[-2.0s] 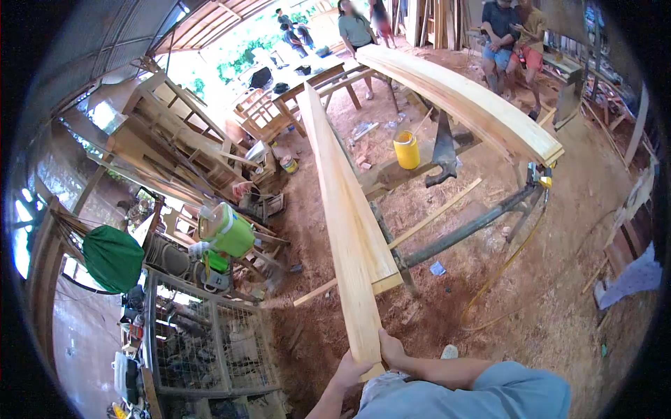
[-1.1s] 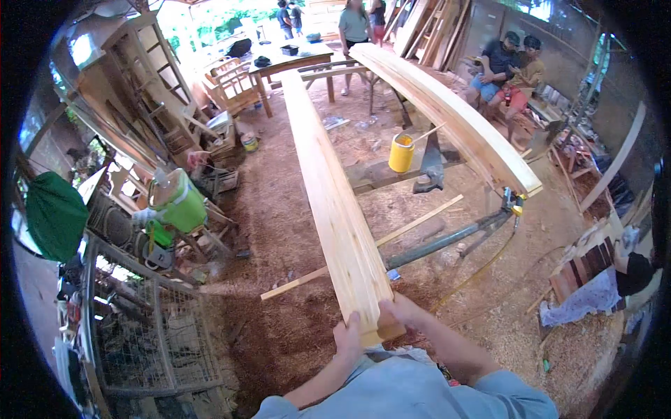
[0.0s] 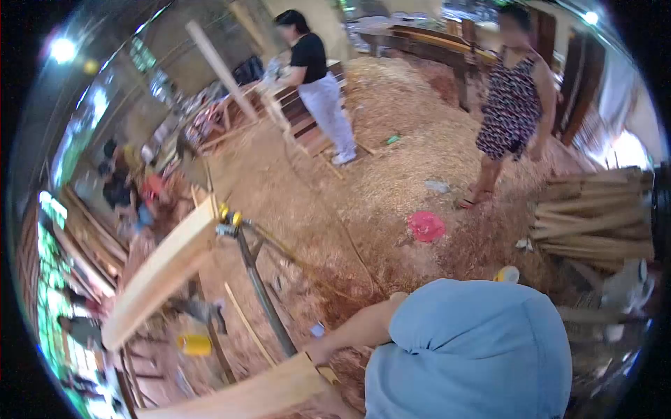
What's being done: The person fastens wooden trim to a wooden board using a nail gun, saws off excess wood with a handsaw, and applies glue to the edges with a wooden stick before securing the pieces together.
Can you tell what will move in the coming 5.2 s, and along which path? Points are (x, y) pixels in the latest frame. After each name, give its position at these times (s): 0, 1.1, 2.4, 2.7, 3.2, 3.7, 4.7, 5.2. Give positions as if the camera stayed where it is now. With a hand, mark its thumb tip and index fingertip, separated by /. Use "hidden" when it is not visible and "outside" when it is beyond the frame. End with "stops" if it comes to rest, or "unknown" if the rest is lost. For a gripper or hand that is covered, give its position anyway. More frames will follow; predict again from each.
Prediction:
long pale wooden board: (246, 398) (234, 409) (235, 415) (230, 413) (231, 413) (225, 413) (221, 407) (223, 408)
left hand: (319, 369)/(305, 382) (308, 358)/(302, 360) (343, 374)/(337, 379) (330, 379)/(333, 378) (337, 387)/(340, 389) (330, 387)/(337, 391) (296, 371)/(301, 379) (293, 367)/(289, 373)
right hand: (311, 369)/(304, 364) (345, 355)/(344, 356) (316, 371)/(308, 366) (318, 371)/(308, 368) (317, 373)/(305, 368) (312, 375)/(305, 370) (304, 343)/(307, 343) (261, 265)/(267, 270)

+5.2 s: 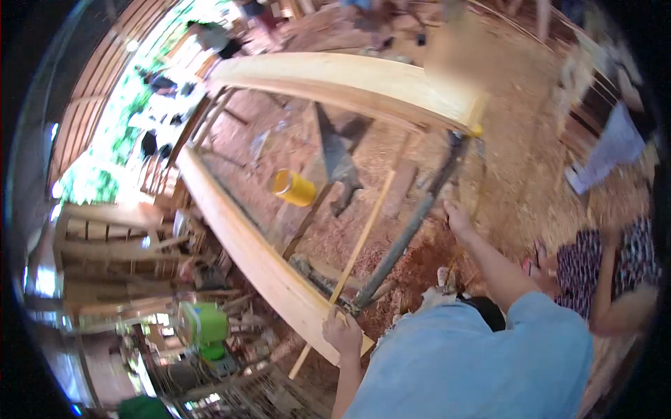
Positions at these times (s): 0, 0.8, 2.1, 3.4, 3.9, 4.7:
long pale wooden board: (257, 262) (253, 262) (268, 278) (260, 271) (272, 289) (261, 273)
wooden glue stick: (290, 164) (290, 164) (283, 181) (303, 183) (401, 301) outside
left hand: (351, 314)/(342, 310) (367, 323)/(357, 324) (342, 366)/(338, 363) (310, 362)/(310, 362) (340, 372)/(341, 368) (392, 366)/(387, 346)
right hand: (443, 203)/(442, 213) (377, 288)/(387, 288) (283, 166)/(281, 160) (324, 177)/(326, 175) (381, 344)/(392, 328) outside

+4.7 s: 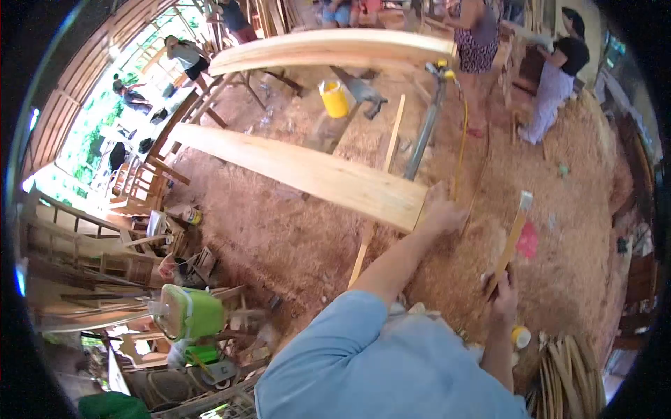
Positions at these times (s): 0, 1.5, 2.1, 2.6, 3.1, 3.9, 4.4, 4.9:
long pale wooden board: (304, 170) (309, 177) (328, 173) (360, 182) (357, 181) (356, 180) (365, 184) (366, 184)
wooden glue stick: (508, 246) (495, 249) (492, 304) (459, 262) (424, 252) (420, 247) (416, 244) (414, 246)
left hand: (464, 214)/(447, 207) (419, 284)/(412, 268) (446, 228)/(435, 213) (428, 252)/(415, 242) (373, 154)/(364, 151) (373, 158)/(362, 158) stops
right hand: (504, 269)/(501, 258) (485, 280)/(481, 272) (485, 311)/(483, 300) (448, 274)/(448, 260) (423, 261)/(427, 248) (417, 249)/(425, 237) (413, 250)/(421, 240) (408, 256)/(417, 245)

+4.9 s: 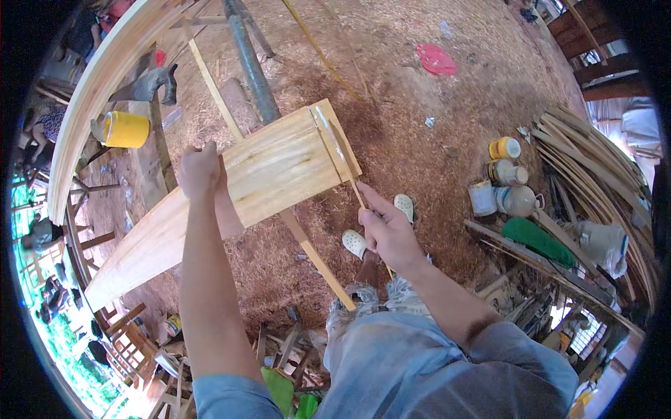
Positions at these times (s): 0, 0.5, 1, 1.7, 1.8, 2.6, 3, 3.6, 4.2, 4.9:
long pale wooden board: (225, 191) (224, 192) (226, 191) (224, 190) (224, 190) (225, 189) (225, 191) (225, 190) (217, 198) (164, 236)
wooden glue stick: (352, 183) (355, 188) (347, 193) (366, 208) (370, 209) (363, 209) (364, 216) (367, 218) (368, 212) (511, 58)
left hand: (210, 142)/(200, 153) (211, 142)/(203, 152) (213, 141)/(203, 151) (212, 141)/(201, 152) (211, 141)/(201, 152) (213, 142)/(202, 151) (211, 143)/(202, 152) (211, 141)/(201, 152) (206, 140)/(197, 152) (273, 207)/(265, 202)
right hand: (362, 214)/(357, 188) (366, 226)/(363, 199) (363, 236)/(360, 210) (379, 245)/(376, 217) (381, 244)/(380, 215) (375, 247)/(374, 219) (376, 239)/(372, 214) (377, 253)/(374, 227) (393, 261)/(383, 233) (523, 99)/(516, 97)

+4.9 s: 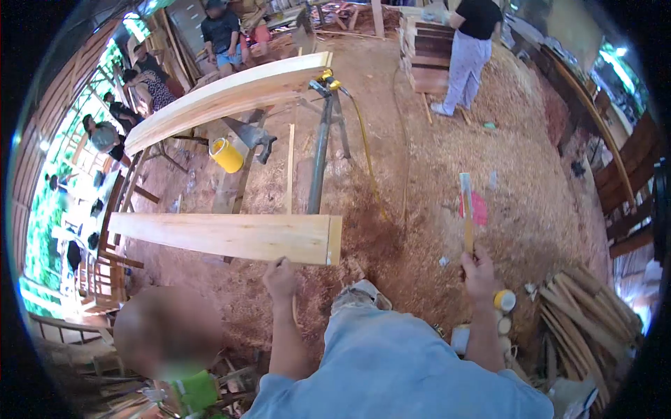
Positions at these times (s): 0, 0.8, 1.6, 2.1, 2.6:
wooden glue stick: (468, 220) (415, 94) (362, 69) hidden hidden
yellow nail gun: (325, 83) (325, 83) (325, 83) (325, 83) (348, 70)
left hand: (286, 258)/(284, 254) (315, 184)/(317, 189) (354, 148)/(344, 153) (335, 68)/(327, 72) (333, 66)/(326, 71)
right hand: (465, 251)/(463, 249) (406, 101)/(407, 109) (360, 74)/(360, 80) (335, 93)/(334, 99) (362, 78)/(362, 88)

